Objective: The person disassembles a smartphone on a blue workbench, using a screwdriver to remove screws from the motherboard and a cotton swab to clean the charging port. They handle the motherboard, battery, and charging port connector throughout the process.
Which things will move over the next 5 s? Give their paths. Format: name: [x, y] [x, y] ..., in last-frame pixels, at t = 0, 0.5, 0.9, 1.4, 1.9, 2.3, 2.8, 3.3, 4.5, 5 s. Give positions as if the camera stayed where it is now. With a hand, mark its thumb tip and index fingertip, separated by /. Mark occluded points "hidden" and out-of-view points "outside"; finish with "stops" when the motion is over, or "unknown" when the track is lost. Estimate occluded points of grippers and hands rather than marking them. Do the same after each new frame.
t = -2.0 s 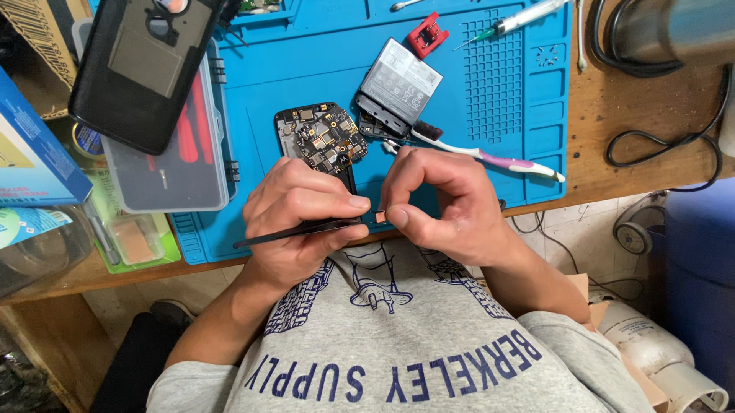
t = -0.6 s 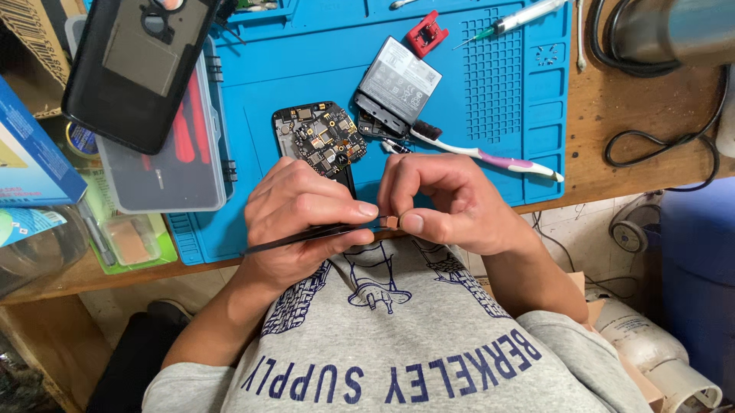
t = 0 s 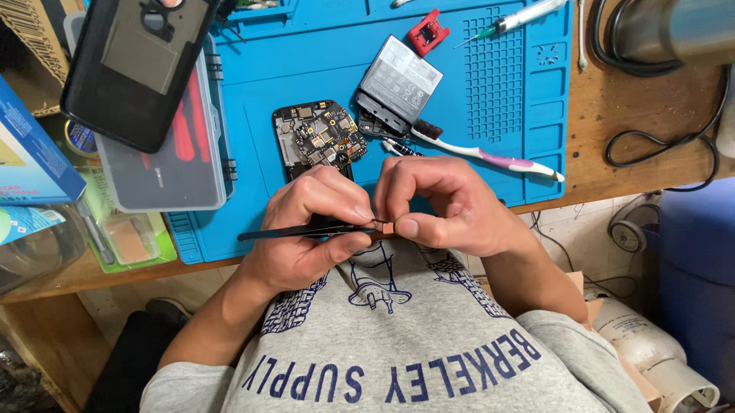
black tweezers: [305, 232] [308, 233] [306, 234] [311, 241] [306, 235] [304, 238] [300, 230] [311, 220] [295, 222] [271, 232]
small copper and black flex connector: [387, 228] [386, 228] [387, 232] [387, 230] [384, 224] [380, 223] [375, 214] [376, 197] [369, 200] [359, 203]
syringe with green needle: [523, 17] [523, 17] [523, 17] [523, 17] [523, 17] [523, 17] [523, 17] [523, 17] [534, 94] [525, 177]
left hand: [376, 239]/[371, 215] [376, 240]/[372, 219] [375, 242]/[371, 220] [378, 245]/[376, 221] [374, 237]/[368, 218] [372, 240]/[365, 215] [366, 225]/[361, 207] [371, 210]/[366, 193] [359, 215]/[351, 195] [347, 219]/[336, 198]
right hand: [391, 229]/[400, 226] [391, 230]/[398, 228] [389, 234]/[393, 228] [387, 229]/[397, 228] [375, 248]/[375, 209] [366, 234]/[371, 212] [370, 229]/[378, 199] [462, 181]/[477, 166] [520, 96]/[521, 89] [532, 193]/[570, 167]

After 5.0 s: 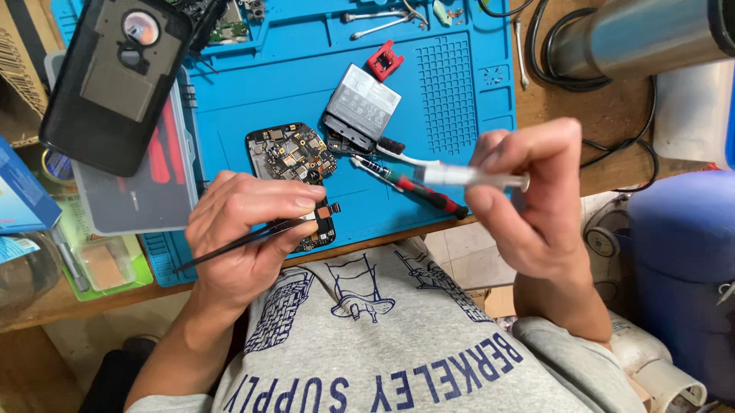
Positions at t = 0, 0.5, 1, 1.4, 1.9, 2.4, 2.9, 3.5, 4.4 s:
black tweezers: [245, 241] [307, 244] [326, 236] [322, 240] [319, 239] [317, 236] [290, 228] [294, 230] [297, 229]
small copper and black flex connector: [327, 211] [378, 230] [384, 228] [380, 227] [379, 225] [378, 227] [363, 209] stops
syringe with green needle: [465, 177] [436, 153] [376, 190] [370, 201] [370, 201] [381, 184] [511, 152] [484, 180] [478, 195]
left hand: [316, 225]/[306, 208] [364, 246]/[366, 223] [376, 241]/[369, 222] [373, 235]/[360, 222] [368, 235]/[358, 221] [364, 240]/[363, 219] [342, 222]/[340, 203] [346, 224]/[344, 204] [350, 219]/[346, 201]
right hand: [477, 191]/[506, 167] [445, 183]/[451, 157] [391, 199]/[389, 174] [383, 211]/[382, 184] [383, 213]/[386, 183] [373, 200]/[364, 184] [620, 117]/[543, 161] [547, 164]/[500, 180] [514, 195]/[497, 195]

